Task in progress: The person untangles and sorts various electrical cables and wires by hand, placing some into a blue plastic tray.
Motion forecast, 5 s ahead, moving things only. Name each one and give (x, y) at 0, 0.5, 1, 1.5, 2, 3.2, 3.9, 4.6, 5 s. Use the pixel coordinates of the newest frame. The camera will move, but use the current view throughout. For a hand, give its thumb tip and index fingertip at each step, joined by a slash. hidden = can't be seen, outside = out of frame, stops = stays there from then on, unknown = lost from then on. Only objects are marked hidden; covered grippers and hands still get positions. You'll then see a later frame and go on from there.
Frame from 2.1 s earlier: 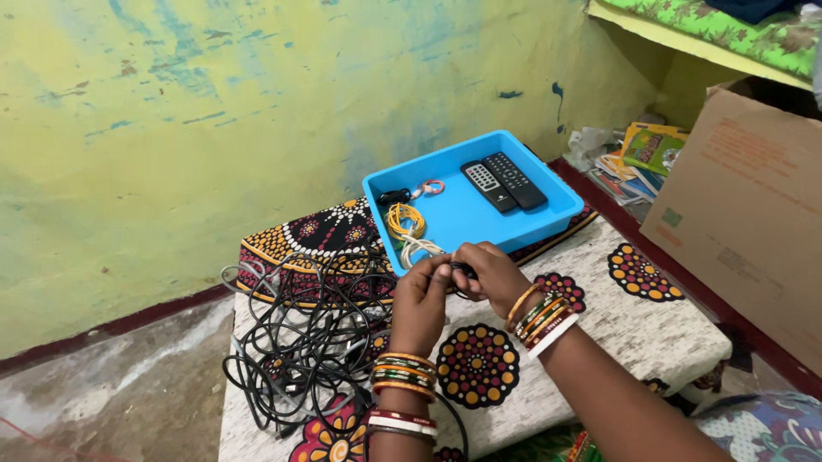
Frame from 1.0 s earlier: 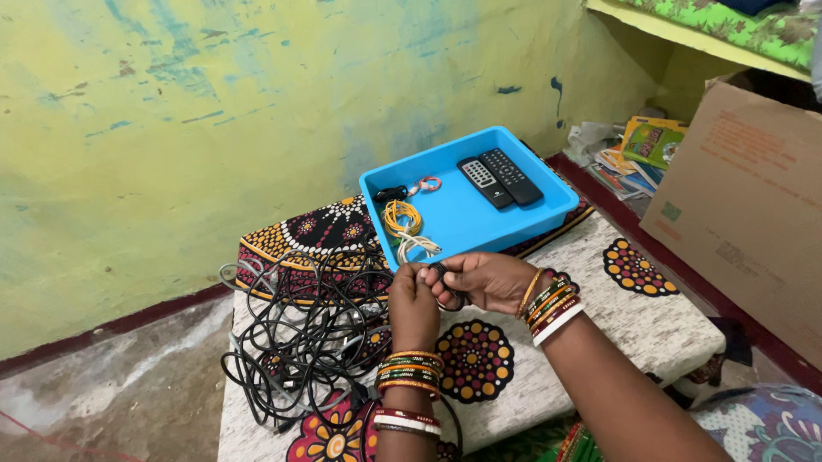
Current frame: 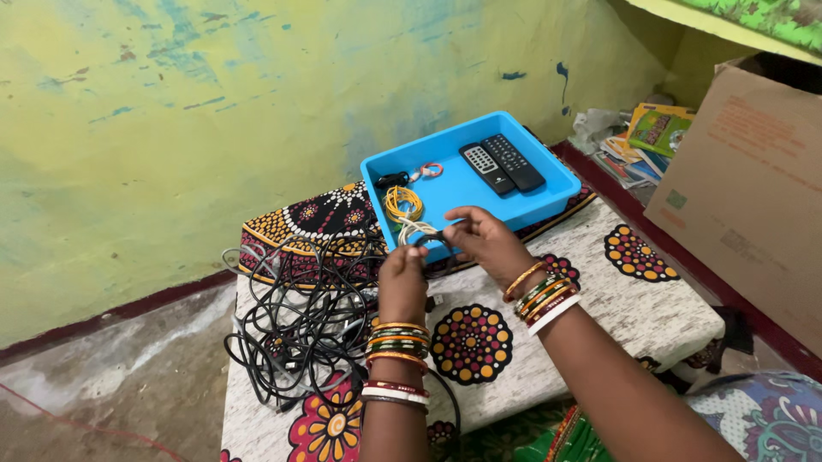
thin coiled black cable: (430, 243) (402, 246) (405, 249) (411, 246) (423, 258) (422, 261) (421, 273) (431, 266) (424, 265)
left hand: (414, 249)/(427, 255) (379, 252)/(389, 249) (380, 258)/(391, 252) (399, 257)/(408, 253) (397, 256)/(411, 259) (405, 251)/(417, 252) (384, 256)/(405, 257) (426, 265)/(419, 246) (430, 270)/(415, 255)
right hand: (444, 234)/(439, 227) (426, 277)/(426, 271) (436, 260)/(435, 256) (424, 247)/(432, 246) (426, 255)/(418, 260) (424, 250)/(417, 239) (427, 261)/(415, 245) (444, 249)/(433, 240) (438, 256)/(433, 247)

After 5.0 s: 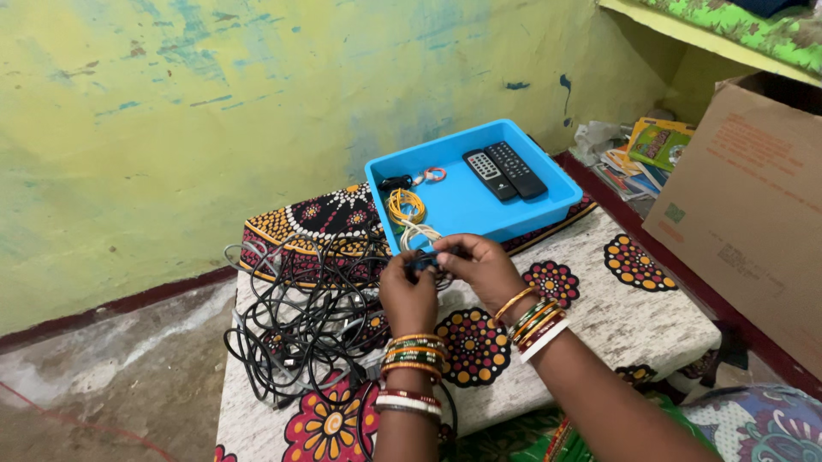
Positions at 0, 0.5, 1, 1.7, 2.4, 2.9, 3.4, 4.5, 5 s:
left hand: (433, 271)/(419, 255) (420, 260)/(425, 265) (417, 258)/(423, 258) (412, 259)/(414, 259) (426, 252)/(428, 256) (423, 250)/(429, 249) (421, 252)/(430, 251) (422, 253)/(422, 253) (414, 251)/(421, 255)
right hand: (443, 257)/(438, 247) (444, 254)/(435, 244) (445, 254)/(443, 244) (455, 245)/(452, 237) (438, 252)/(436, 242) (439, 249)/(431, 244) (437, 251)/(436, 241) (434, 256)/(435, 249) (432, 251)/(430, 238)

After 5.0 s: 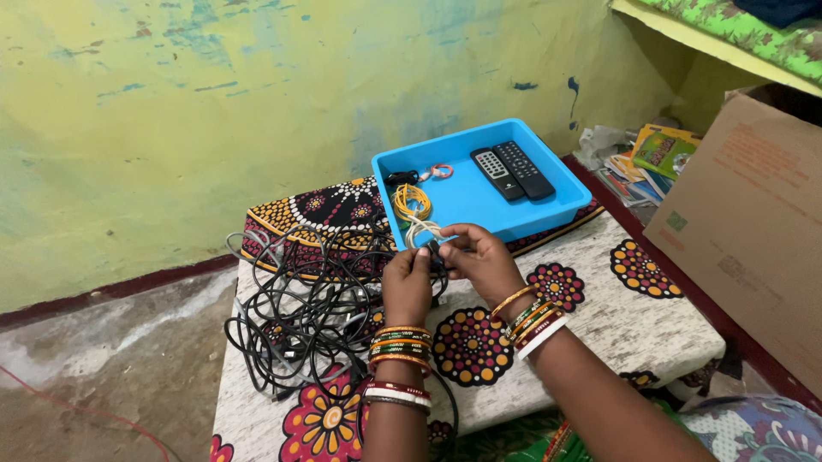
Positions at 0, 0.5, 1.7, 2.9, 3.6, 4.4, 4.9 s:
thin coiled black cable: (435, 264) (439, 276) (449, 267) (444, 259) (450, 255) (458, 245) (457, 228)
left hand: (425, 249)/(431, 253) (432, 253)/(441, 259) (424, 256)/(424, 251) (430, 258)/(424, 248) (436, 262)/(427, 254) (442, 249)/(444, 245) (441, 238)/(444, 231)
right hand: (443, 249)/(442, 236) (442, 254)/(431, 246) (467, 241)/(449, 250) (459, 255)/(457, 257) (465, 247)/(461, 252) (469, 241)/(466, 242) (465, 232)/(462, 235)

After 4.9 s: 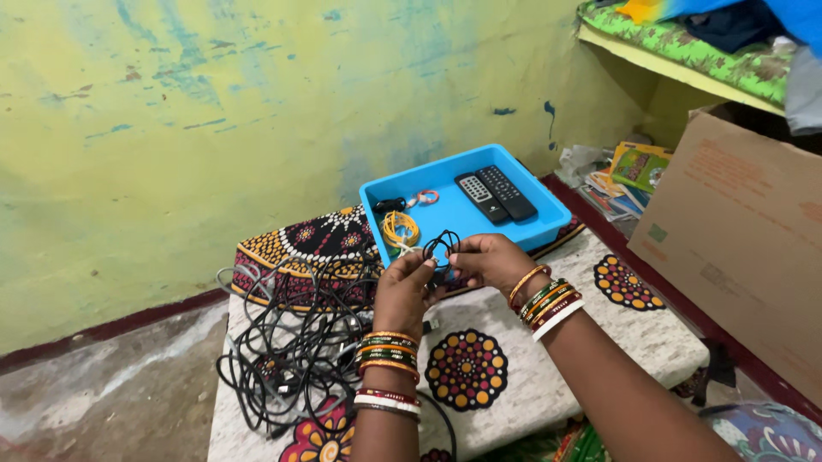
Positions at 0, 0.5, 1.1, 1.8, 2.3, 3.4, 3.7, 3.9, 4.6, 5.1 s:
thin coiled black cable: (443, 252) (455, 204) (429, 217) (442, 219) (431, 215) stops
left hand: (428, 263)/(430, 255) (422, 235)/(418, 230) (437, 236)/(422, 222) (425, 245)/(413, 239) (427, 245)/(416, 239) (412, 233)/(404, 229) (409, 234)/(405, 227) (407, 239)/(396, 219) (408, 249)/(409, 239) (411, 245)/(404, 232)
right hand: (451, 255)/(448, 258) (467, 202)/(468, 206) (438, 217)/(439, 222) (454, 209)/(459, 209) (441, 210)/(439, 209) (436, 237)/(434, 238) (430, 245)/(430, 246) (441, 219)/(437, 230) (450, 207)/(443, 223) (446, 217)/(439, 224)

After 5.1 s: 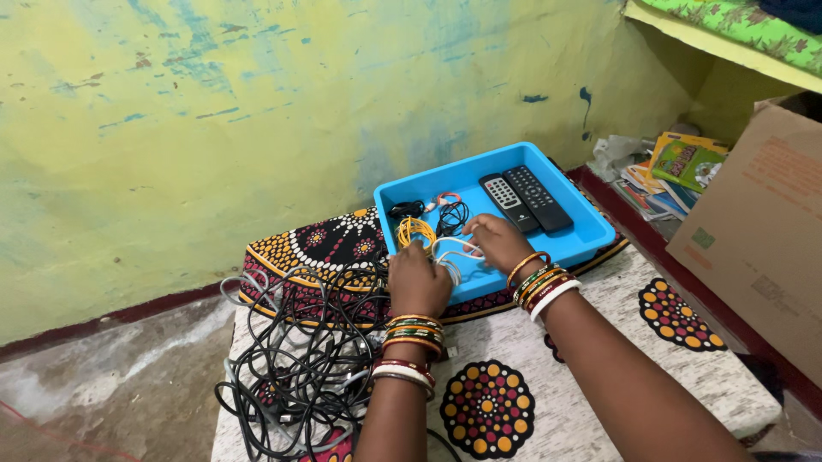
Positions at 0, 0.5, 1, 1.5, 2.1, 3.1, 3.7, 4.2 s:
coiled white cable: (450, 259) (429, 250) (492, 341) (480, 359) stops
long thick black cable: hidden hidden hidden (405, 324) (384, 288) (308, 211) (387, 242) (487, 179)
left hand: (430, 263)/(424, 247) (417, 254)/(414, 243) (480, 320)/(472, 302) (405, 352)/(391, 328) (364, 290)/(381, 295) (284, 239)/(280, 222) (357, 258)/(354, 240) (352, 333)/(348, 338)
right hand: (472, 230)/(464, 236) (492, 211)/(481, 220) (493, 205)/(478, 225) (478, 218)/(472, 236) (468, 224)/(467, 240) (476, 219)/(469, 236) (424, 267)/(413, 226) (553, 174)/(538, 179)

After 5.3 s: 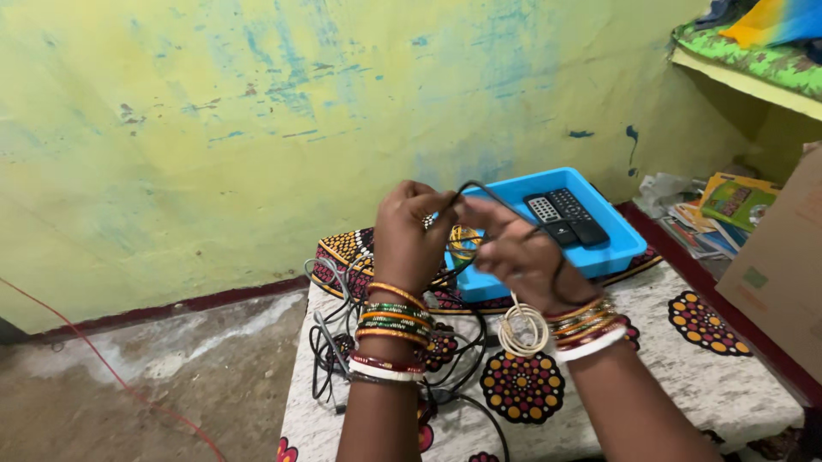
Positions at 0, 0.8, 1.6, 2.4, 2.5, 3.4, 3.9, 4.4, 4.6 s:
long thick black cable: (495, 199) (685, 139) (500, 272) (621, 142) (620, 148) (520, 244) (546, 242) (553, 242) (556, 257)
left hand: (456, 209)/(453, 198) (428, 343)/(420, 319) (437, 272)/(433, 270) (481, 298)/(460, 258) (497, 285)/(485, 246) (401, 232)/(348, 221) (480, 259)/(470, 252) (333, 288)/(326, 299) (355, 296)/(346, 300)
right hand: (490, 249)/(469, 211) (709, 106)/(698, 111) (434, 295)/(435, 303) (673, 132)/(655, 140) (631, 148)/(613, 155) (494, 246)/(497, 250) (516, 245)/(514, 245) (651, 211)/(653, 219) (622, 218)/(625, 229)

